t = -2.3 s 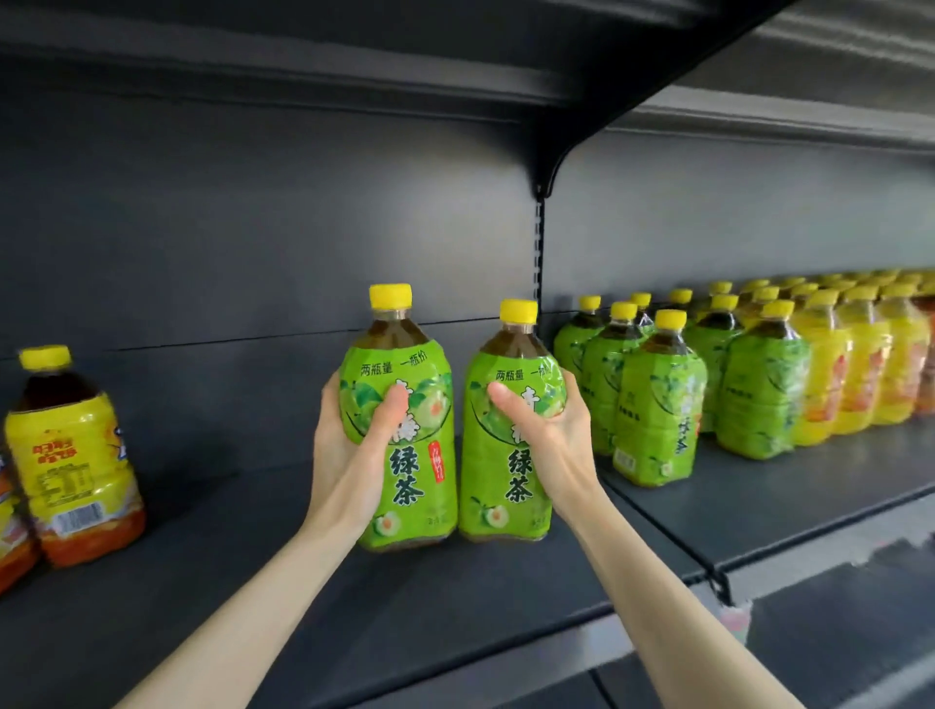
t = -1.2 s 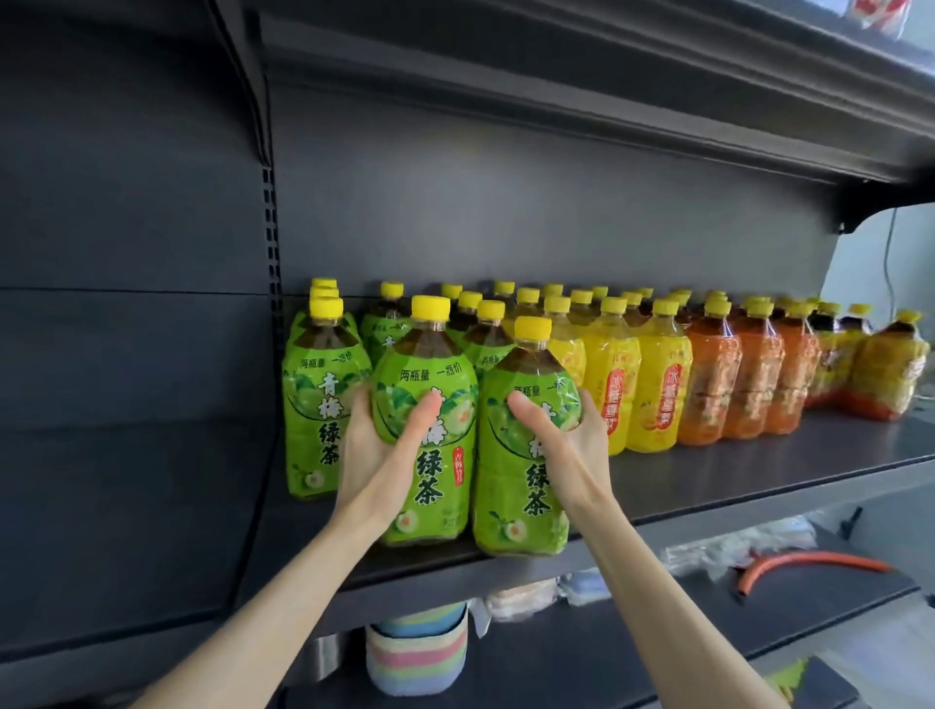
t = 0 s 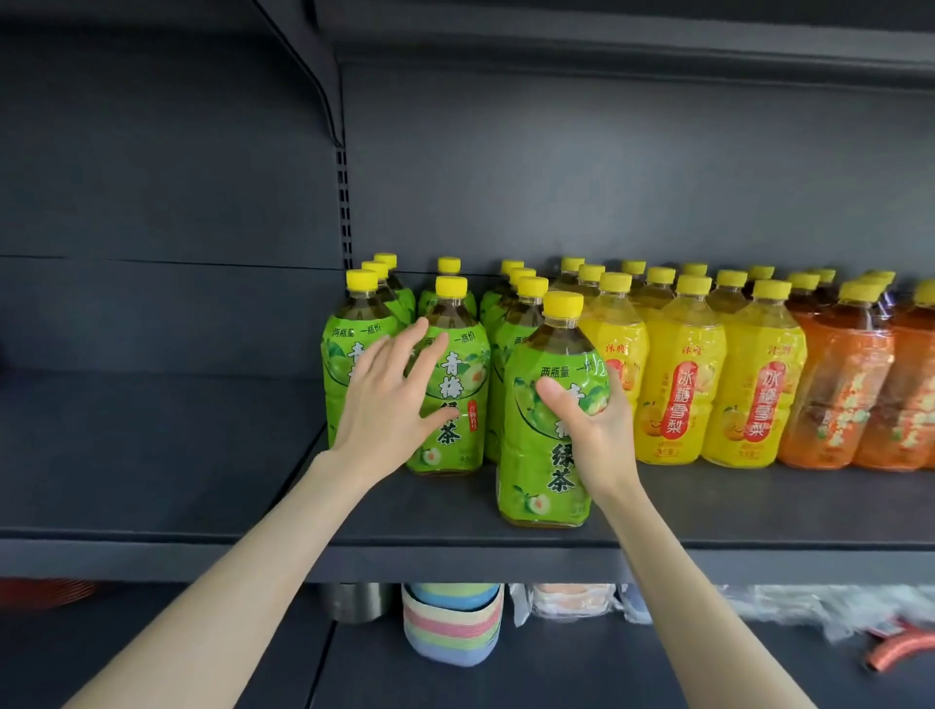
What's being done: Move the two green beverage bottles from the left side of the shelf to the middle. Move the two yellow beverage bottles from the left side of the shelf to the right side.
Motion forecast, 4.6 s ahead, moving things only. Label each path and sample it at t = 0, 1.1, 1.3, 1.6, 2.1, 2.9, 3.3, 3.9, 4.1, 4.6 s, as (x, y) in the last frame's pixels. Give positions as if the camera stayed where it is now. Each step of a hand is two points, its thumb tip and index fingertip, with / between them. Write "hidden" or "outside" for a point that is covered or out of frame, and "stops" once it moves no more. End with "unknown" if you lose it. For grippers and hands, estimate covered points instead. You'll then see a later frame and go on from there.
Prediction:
green tea bottle with yellow cap: (551, 417) (448, 399) (450, 395) (449, 383) (447, 370) (447, 370) (457, 371) stops
left hand: (453, 418)/(435, 340) (433, 389)/(427, 325) (440, 405)/(425, 322) (439, 394)/(420, 319) (434, 385)/(428, 321) (438, 430)/(440, 345) (345, 352)/(343, 336) outside outside outside
right hand: (534, 380)/(598, 344) (433, 448)/(486, 383) (438, 462)/(490, 378) (455, 450)/(487, 385) (461, 423)/(485, 367) (501, 433)/(509, 356) (415, 345)/(424, 337) outside/(7, 366) outside outside

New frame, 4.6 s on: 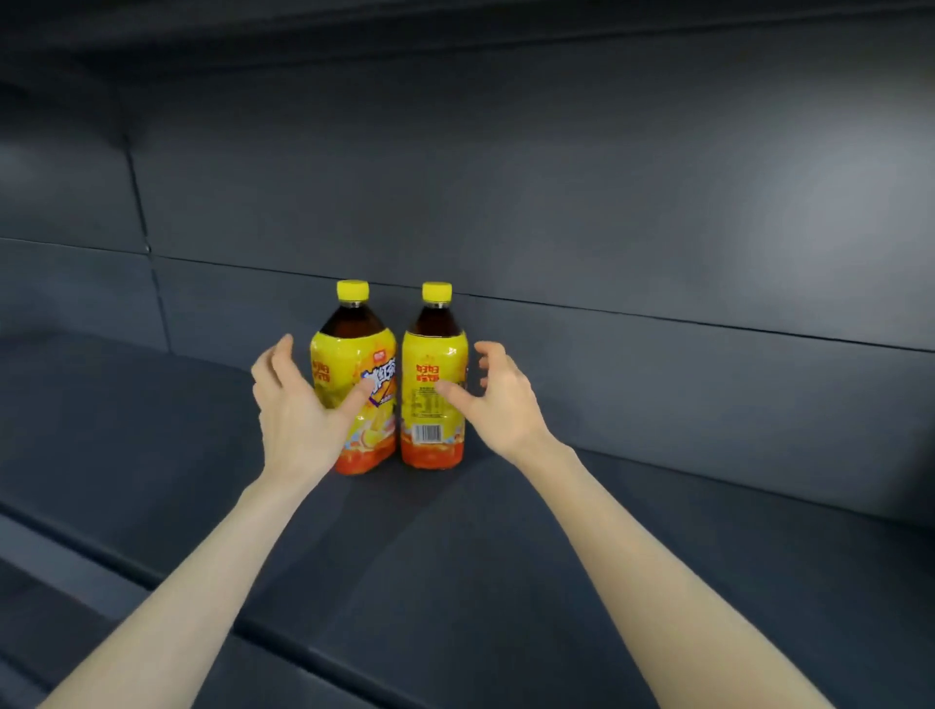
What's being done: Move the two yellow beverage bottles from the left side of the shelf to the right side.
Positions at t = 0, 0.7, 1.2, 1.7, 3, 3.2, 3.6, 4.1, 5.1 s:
yellow-labeled iced tea bottle: (355, 383) (370, 395) (413, 421) (471, 482) hidden hidden hidden hidden hidden
yellow-labeled iced tea bottle: (434, 382) (460, 408) (515, 457) (707, 553) hidden hidden hidden hidden hidden
left hand: (370, 385)/(291, 338) (381, 382)/(363, 358) (416, 399)/(409, 372) (452, 428)/(480, 403) unknown
right hand: (436, 381)/(472, 342) (416, 405)/(492, 370) (476, 447)/(540, 418) (717, 502)/(717, 480) unknown

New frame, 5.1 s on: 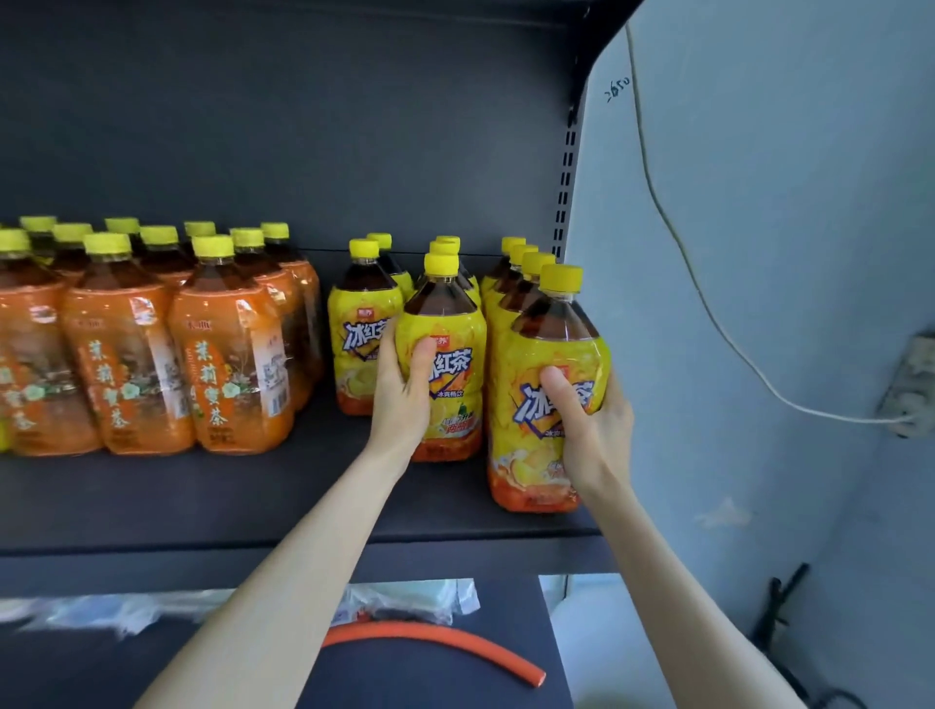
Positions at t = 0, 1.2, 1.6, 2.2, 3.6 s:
yellow-labeled iced tea bottle: (546, 395) (529, 404) (399, 398) (334, 371) (358, 356)
left hand: (427, 335)/(399, 309) (401, 346)/(399, 329) (340, 352)/(359, 324) (316, 344)/(293, 299) (357, 344)/(333, 322)
right hand: (545, 372)/(555, 355) (527, 386)/(553, 365) (421, 359)/(441, 352) (402, 332)/(456, 287) (412, 340)/(459, 286)

